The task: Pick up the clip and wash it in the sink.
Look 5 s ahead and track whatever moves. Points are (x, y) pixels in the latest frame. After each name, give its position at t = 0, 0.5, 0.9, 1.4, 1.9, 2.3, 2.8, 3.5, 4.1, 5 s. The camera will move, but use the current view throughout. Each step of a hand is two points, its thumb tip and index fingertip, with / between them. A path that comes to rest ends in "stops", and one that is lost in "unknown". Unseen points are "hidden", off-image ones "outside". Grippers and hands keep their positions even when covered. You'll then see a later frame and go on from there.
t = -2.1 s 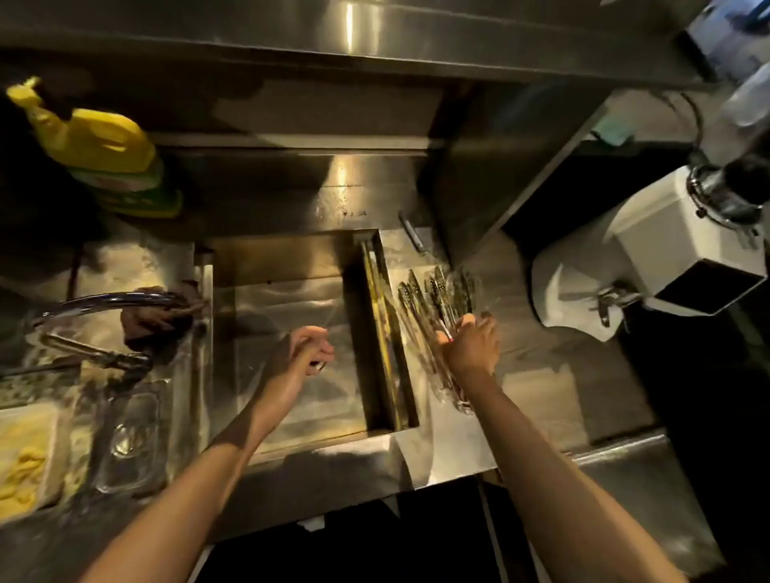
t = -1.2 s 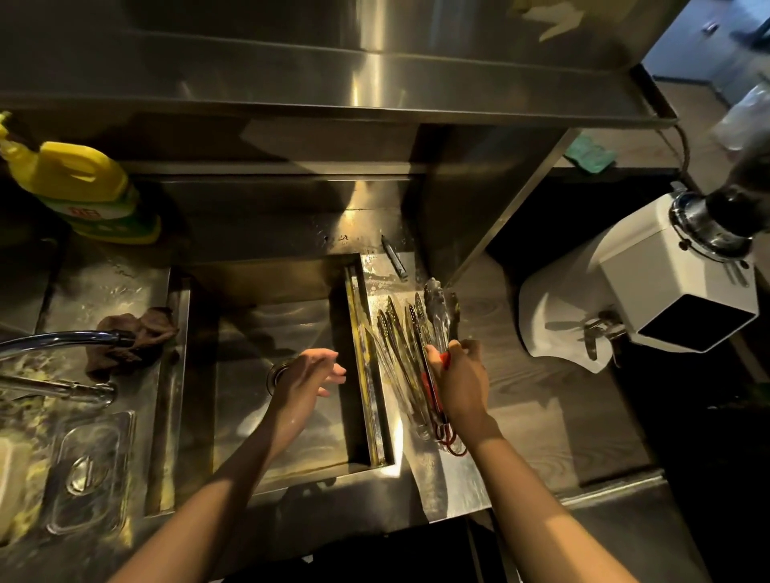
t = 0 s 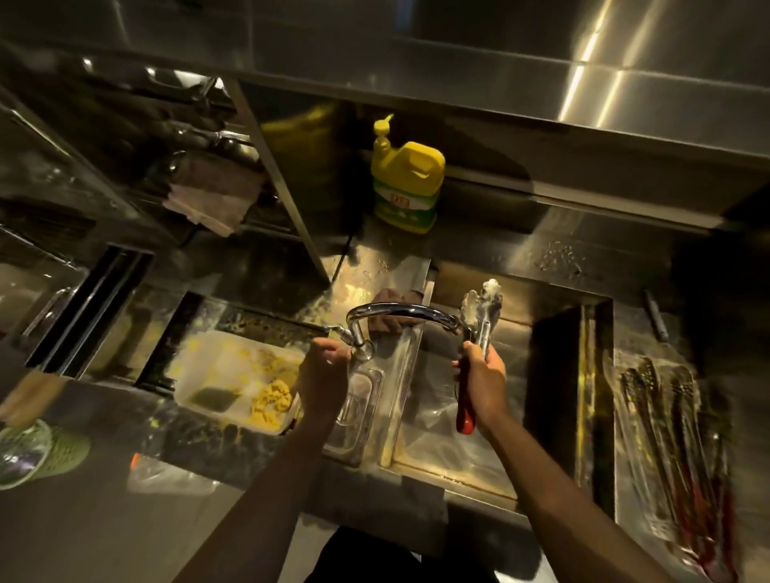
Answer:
red-handled scalloped steel tongs: (474, 355) (472, 352) (499, 357) (508, 362) (533, 396) (517, 400) (518, 415) (490, 389) (485, 376) (485, 368)
brown dishcloth: (392, 310) (392, 310) (392, 310) (396, 310) (397, 344) (406, 366) (419, 375) (442, 363) (458, 361) (437, 360)
left hand: (348, 347)/(341, 349) (339, 321)/(342, 323) (370, 361)/(368, 372) (405, 330)/(386, 309) (401, 364)/(400, 352) (392, 350)/(402, 363) (398, 382)/(415, 373) (428, 343)/(451, 352) (476, 335)/(466, 346) (428, 341)/(440, 345)
right hand: (468, 345)/(458, 348) (468, 341)/(457, 344) (495, 347)/(484, 350) (502, 354)/(493, 357) (521, 383)/(511, 381) (508, 386)/(498, 382) (515, 397)/(499, 415) (476, 379)/(479, 402) (472, 373)/(486, 407) (485, 367)/(488, 401)

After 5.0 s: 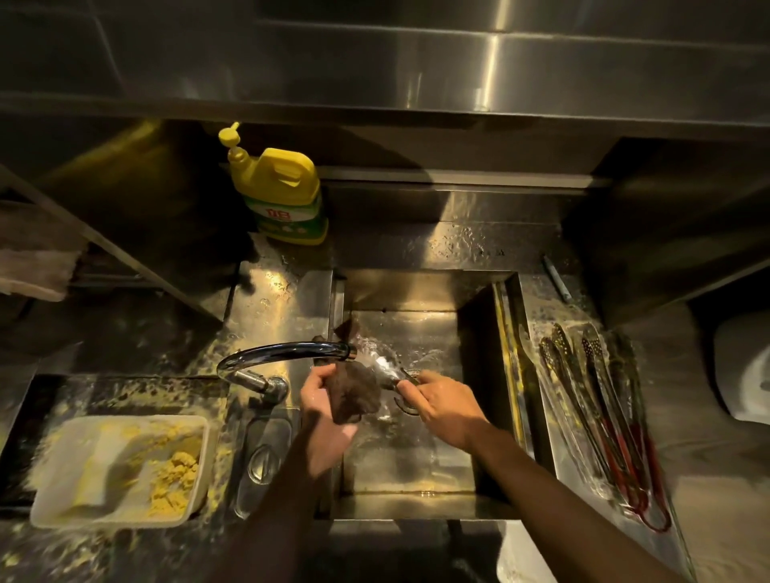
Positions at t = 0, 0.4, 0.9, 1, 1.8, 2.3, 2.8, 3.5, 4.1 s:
red-handled scalloped steel tongs: (403, 380) (386, 391) (380, 392) (384, 394) (406, 393) (397, 386) (403, 376) (394, 411) (436, 359)
brown dishcloth: (353, 382) (356, 365) (353, 377) (365, 373) (366, 384) (359, 370) (356, 360) (372, 365) (374, 393)
left hand: (336, 366)/(350, 367) (356, 368)/(364, 367) (357, 370)/(378, 378) (362, 369)/(374, 373) (365, 360)/(381, 371) (370, 346)/(361, 354) (373, 345)/(363, 350) (362, 365)/(368, 368) (383, 376)/(376, 379)
right hand: (400, 381)/(414, 413) (377, 388)/(404, 426) (370, 380)/(389, 416) (374, 383)/(395, 418) (386, 381)/(410, 415) (378, 389)/(410, 405) (388, 385)/(429, 392) (374, 392)/(392, 432) (421, 376)/(432, 386)

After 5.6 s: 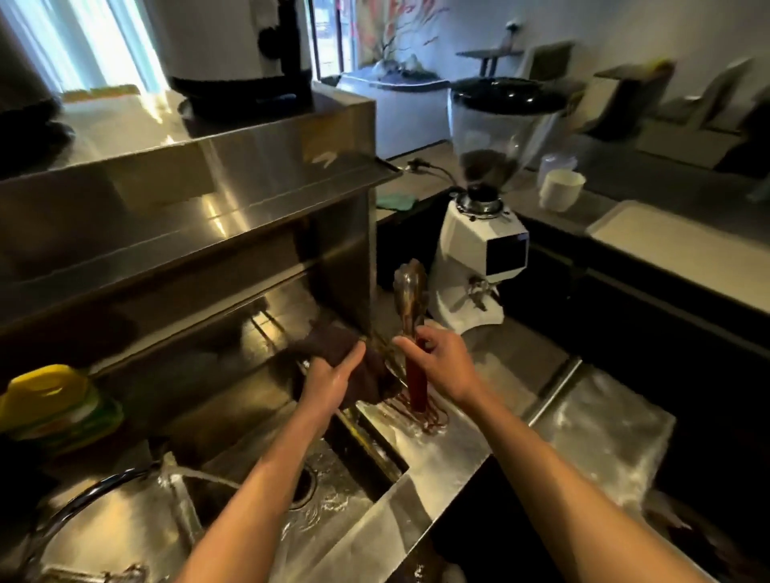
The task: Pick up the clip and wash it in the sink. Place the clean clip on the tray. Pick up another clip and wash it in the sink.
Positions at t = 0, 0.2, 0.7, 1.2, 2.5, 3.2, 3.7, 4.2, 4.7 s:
red-handled scalloped steel tongs: (413, 334) (503, 335) (758, 358) outside outside hidden hidden hidden hidden
brown dishcloth: (339, 358) (436, 355) (648, 354) outside outside (608, 355) (415, 408) (358, 424) (349, 410)
left hand: (364, 345)/(363, 346) (452, 341)/(449, 339) (682, 356)/(672, 363) outside outside (615, 337)/(589, 339) (418, 392)/(417, 387) (354, 425)/(361, 425) (350, 404)/(349, 392)
right hand: (395, 337)/(417, 357) (484, 332)/(497, 357) (738, 348)/(732, 367) outside outside (629, 297)/(636, 306) (428, 353)/(437, 360) (397, 384)/(408, 375) (379, 386)/(391, 387)

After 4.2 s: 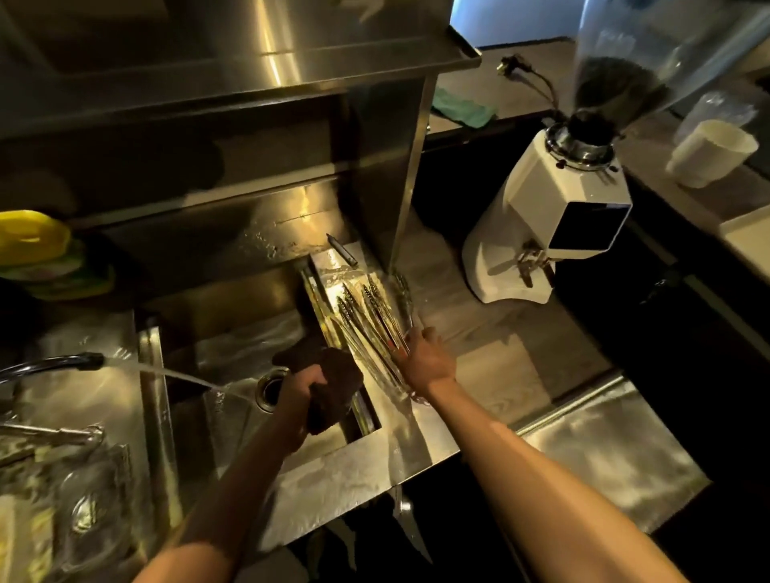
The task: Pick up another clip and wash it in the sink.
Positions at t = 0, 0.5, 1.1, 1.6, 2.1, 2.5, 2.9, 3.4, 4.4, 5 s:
all-steel perforated tongs: (379, 334) (377, 325) (362, 314) (239, 384) (197, 395) (198, 393) (207, 389) (201, 383) (184, 400) (198, 388)
brown dishcloth: (327, 382) (327, 358) (297, 350) (153, 408) (117, 406) (172, 388) (170, 391) (139, 399) (177, 371) (179, 382)
left hand: (324, 380)/(329, 385) (331, 352)/(334, 337) (294, 340)/(310, 332) (136, 378)/(151, 381) (134, 371)/(139, 391) (177, 363)/(189, 381) (186, 362)/(189, 376) (145, 359)/(144, 372) (158, 382)/(169, 378) (166, 353)/(185, 365)
right hand: (392, 345)/(410, 335) (375, 335)/(388, 340) (366, 324)/(368, 331) (243, 390)/(259, 406) (205, 404)/(239, 420) (188, 394)/(212, 414) (193, 393)/(214, 405) (200, 388)/(248, 396) (193, 407)/(225, 436) (208, 391)/(239, 402)

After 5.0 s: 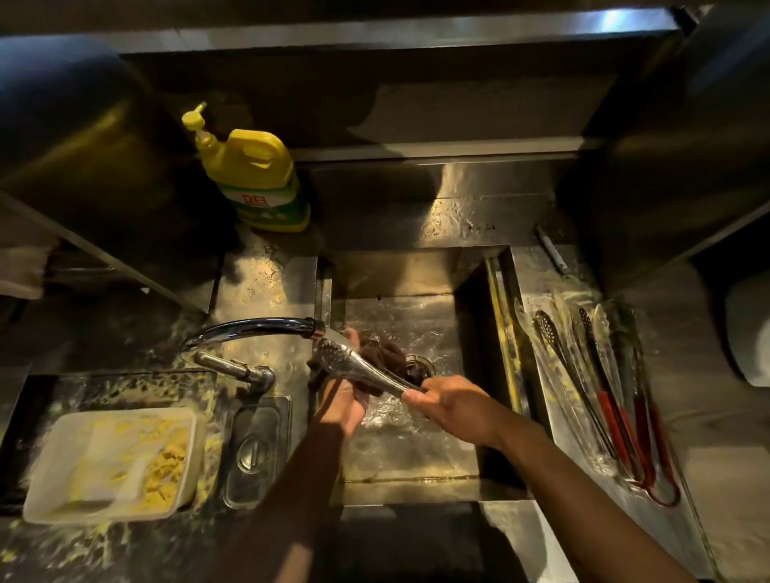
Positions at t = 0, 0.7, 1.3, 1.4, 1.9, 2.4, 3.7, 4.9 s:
all-steel perforated tongs: (387, 381) (410, 370) (398, 378) (396, 378) (392, 388) (436, 353) (588, 369) hidden
brown dishcloth: (365, 364) (348, 365) (350, 371) (350, 366) (346, 369) (358, 377) (476, 361) hidden
left hand: (362, 329)/(371, 344) (347, 345)/(365, 342) (359, 345)/(362, 359) (355, 342)/(361, 346) (360, 337)/(360, 351) (367, 362)/(366, 370) (512, 355)/(499, 367) unknown
right hand: (402, 392)/(425, 413) (409, 385)/(433, 421) (402, 393)/(430, 420) (402, 390)/(428, 416) (395, 397)/(422, 422) (433, 374)/(452, 402) (567, 382)/(560, 390) unknown

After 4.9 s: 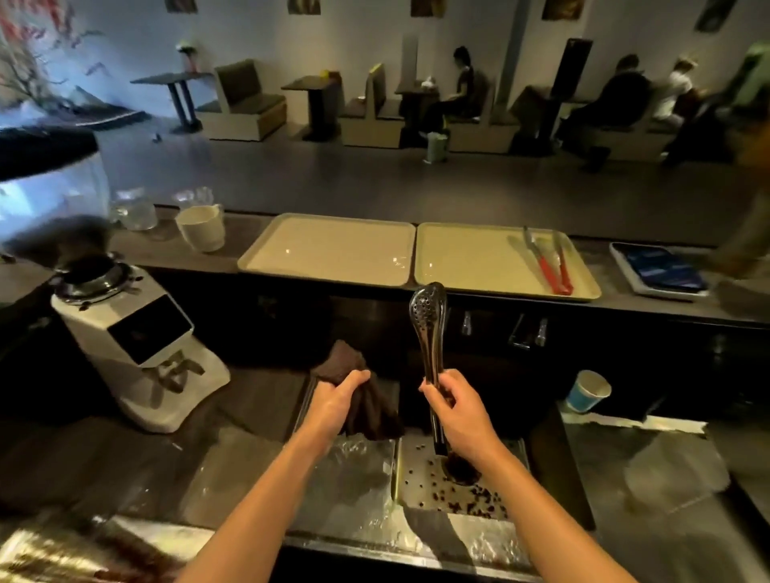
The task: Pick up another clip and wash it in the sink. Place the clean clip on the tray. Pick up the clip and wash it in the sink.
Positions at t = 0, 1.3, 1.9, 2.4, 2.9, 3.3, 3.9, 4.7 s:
all-steel perforated tongs: (433, 367) (508, 255) (507, 255) (507, 255) hidden hidden hidden hidden
brown dishcloth: (359, 391) (462, 285) (442, 293) (330, 352) (147, 504) outside outside outside
red-handled perforated steel tongs: outside outside outside outside outside outside (63, 582) (79, 566)
left hand: (368, 371)/(369, 377) (472, 260)/(473, 264) (444, 266)/(446, 274) (326, 327)/(329, 335) (137, 469)/(146, 479) outside outside outside
right hand: (422, 385)/(418, 388) (503, 249)/(509, 250) (463, 247)/(466, 247) (357, 300)/(358, 303) (164, 434)/(169, 438) outside outside (54, 573)/(71, 534)

